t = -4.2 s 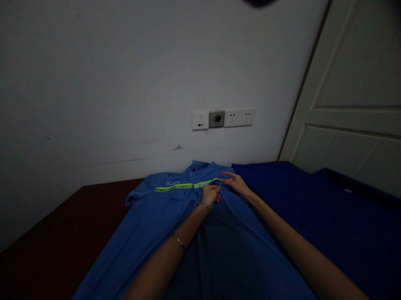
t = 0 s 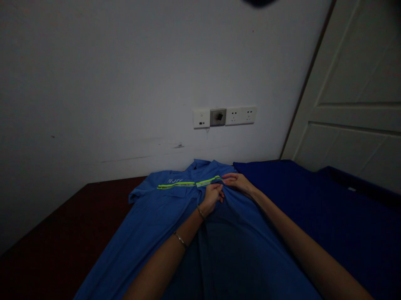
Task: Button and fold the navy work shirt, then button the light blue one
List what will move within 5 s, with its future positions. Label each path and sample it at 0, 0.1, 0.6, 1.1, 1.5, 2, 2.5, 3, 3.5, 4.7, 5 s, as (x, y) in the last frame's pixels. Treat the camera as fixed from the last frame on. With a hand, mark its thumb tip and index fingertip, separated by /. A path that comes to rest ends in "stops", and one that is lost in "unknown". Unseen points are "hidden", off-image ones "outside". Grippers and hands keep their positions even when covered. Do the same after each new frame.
right hand: (224, 183)/(223, 179) (224, 184)/(223, 179) (223, 186)/(222, 182) (223, 182)/(224, 184) (223, 183)/(222, 185) (225, 184)/(224, 185) (226, 184)/(224, 185) (226, 184)/(224, 185) (226, 185)/(224, 187) (225, 187)/(222, 183) (225, 187)/(222, 182)

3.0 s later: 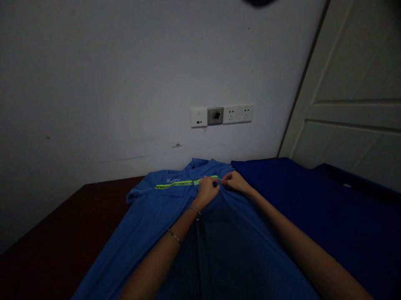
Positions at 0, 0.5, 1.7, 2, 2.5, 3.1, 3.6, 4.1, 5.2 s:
light blue work shirt with neon stripe: (200, 233) (200, 234) (200, 234) (200, 234) (200, 236) (200, 235) (200, 235) (200, 235) (197, 242)
left hand: (219, 185)/(220, 183) (222, 188)/(219, 185) (220, 189)/(219, 188) (221, 189)/(220, 187) (221, 189)/(220, 190) (220, 190)/(220, 191) (221, 189)/(220, 193) (220, 187)/(221, 192) (183, 201)/(191, 201)
right hand: (224, 183)/(222, 184) (224, 184)/(222, 185) (223, 186)/(220, 182) (223, 185)/(220, 180) (225, 186)/(221, 181) (222, 185)/(221, 180) (222, 185)/(223, 180) (223, 184)/(226, 178) (200, 202)/(203, 199)

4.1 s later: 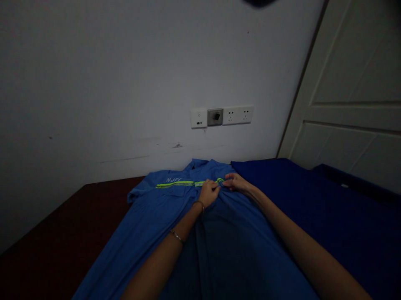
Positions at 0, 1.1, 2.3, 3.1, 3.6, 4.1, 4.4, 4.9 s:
left hand: (220, 187)/(221, 191) (183, 201)/(191, 201) (189, 203)/(191, 199) (189, 196)/(190, 195) (191, 197)/(191, 198) (193, 198)/(193, 198) (193, 198)/(194, 198) (195, 202)/(194, 198)
right hand: (222, 184)/(225, 178) (199, 201)/(203, 198) unknown

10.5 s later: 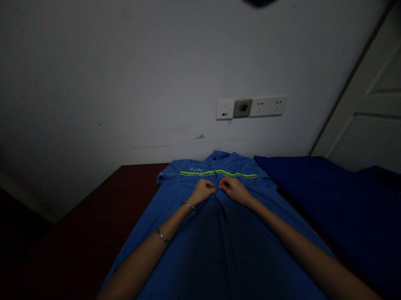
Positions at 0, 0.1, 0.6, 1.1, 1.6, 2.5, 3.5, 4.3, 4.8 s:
light blue work shirt with neon stripe: (219, 225) (219, 225) (220, 225) (220, 225) (220, 225) (221, 236) (226, 251) (224, 250) (225, 255)
left hand: (215, 189)/(216, 189) (215, 189)/(218, 183) (219, 191)/(218, 186) (218, 191)/(219, 187) (218, 190)/(218, 186) (213, 200)/(217, 200) (214, 217)/(218, 213) (213, 214)/(217, 213) (220, 216)/(223, 214)
right hand: (221, 186)/(220, 187) (221, 186)/(220, 186) (221, 187)/(219, 188) (221, 186)/(220, 188) (221, 185)/(220, 185) (224, 190)/(222, 192) (227, 217)/(231, 214) (231, 211)/(230, 212) (233, 206)/(230, 207)

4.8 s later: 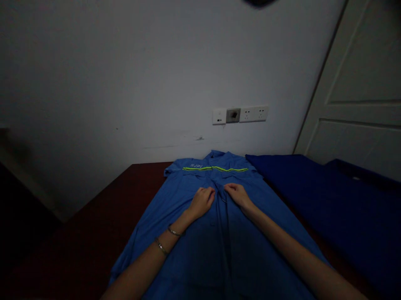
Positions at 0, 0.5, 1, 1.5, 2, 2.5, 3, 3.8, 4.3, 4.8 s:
right hand: (225, 187)/(223, 189) (225, 186)/(223, 187) (226, 192)/(224, 191) (225, 193)/(222, 190) (226, 194)/(223, 190) (228, 192)/(224, 188) (225, 194)/(223, 192) (228, 191)/(224, 189) (225, 196)/(224, 191) (223, 195)/(220, 190)

